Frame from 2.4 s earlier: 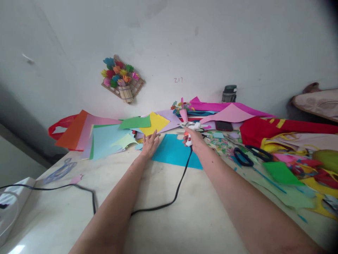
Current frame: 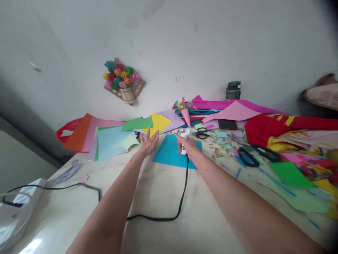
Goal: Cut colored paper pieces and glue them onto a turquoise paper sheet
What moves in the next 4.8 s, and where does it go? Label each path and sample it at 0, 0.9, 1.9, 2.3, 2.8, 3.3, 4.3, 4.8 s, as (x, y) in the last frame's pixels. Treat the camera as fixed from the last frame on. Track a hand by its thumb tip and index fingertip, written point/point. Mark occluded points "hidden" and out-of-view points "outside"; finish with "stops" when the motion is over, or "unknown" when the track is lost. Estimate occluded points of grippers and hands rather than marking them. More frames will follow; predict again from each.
white hot glue gun: (184, 135) (184, 139) (184, 139) (184, 140) (187, 136) (197, 129) (168, 140) (162, 140)
turquoise paper sheet: (175, 152) (175, 152) (175, 152) (175, 153) (163, 142) (151, 131) (136, 125) (143, 126)
left hand: (157, 138)/(160, 132) (157, 153)/(156, 144) (149, 144)/(148, 146) (158, 152)/(157, 152) unknown
right hand: (176, 136)/(178, 142) (176, 138)/(178, 143) (176, 137)/(178, 142) (176, 137)/(178, 142) (180, 132)/(180, 137) (190, 126)/(190, 132) (170, 145)/(171, 140) (161, 146)/(162, 142)

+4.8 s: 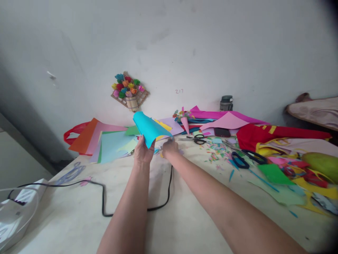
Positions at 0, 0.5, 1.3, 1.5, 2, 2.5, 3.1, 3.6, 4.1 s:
white hot glue gun: (164, 143) (170, 152) stops
turquoise paper sheet: (149, 128) (164, 134) (171, 134) (172, 135) (173, 134) (173, 133) (176, 130) stops
left hand: (143, 135)/(143, 135) (160, 138)/(160, 134) (159, 142)/(159, 145) (159, 141)/(159, 145) (163, 143)/(162, 147) (162, 141)/(160, 148) (169, 147)/(170, 146) (167, 145)/(167, 147) (171, 148)/(170, 147)
right hand: (162, 150)/(164, 146) (171, 139)/(171, 141) (179, 138)/(179, 136) (180, 138)/(180, 135) (181, 137)/(180, 135) stops

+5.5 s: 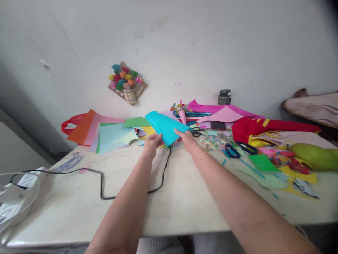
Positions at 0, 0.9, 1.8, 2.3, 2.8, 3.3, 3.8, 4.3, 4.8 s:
turquoise paper sheet: (166, 128) (164, 127) (156, 132) (153, 128) (150, 132) stops
small black-handled scissors: (195, 132) hidden (190, 127) (181, 135) (183, 148) (174, 150) stops
left hand: (163, 134)/(161, 137) (155, 134)/(152, 136) (151, 131)/(149, 134) (150, 131)/(149, 131) (148, 134)/(145, 135) (147, 135)/(146, 135) stops
right hand: (175, 130)/(175, 130) (182, 127)/(179, 125) (193, 130)/(192, 128) (177, 134)/(176, 135) (179, 149)/(179, 152) (171, 149)/(171, 153) (169, 150)/(169, 153) stops

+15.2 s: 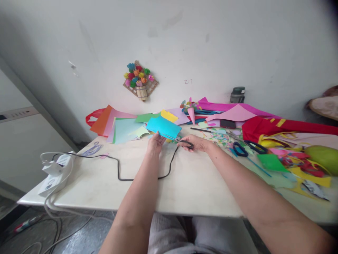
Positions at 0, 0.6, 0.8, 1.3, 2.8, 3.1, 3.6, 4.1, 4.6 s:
turquoise paper sheet: (164, 128) (165, 127) (165, 128) (165, 128) (166, 128) (166, 128) (165, 129) (167, 129) (170, 132)
right hand: (179, 144)/(178, 147) (179, 144)/(179, 147) (179, 144)/(179, 147) (179, 144)/(179, 148) (179, 144)/(179, 147) (179, 144)/(180, 145) (180, 144)/(178, 138) (180, 145)/(180, 147) (179, 144)/(180, 147)

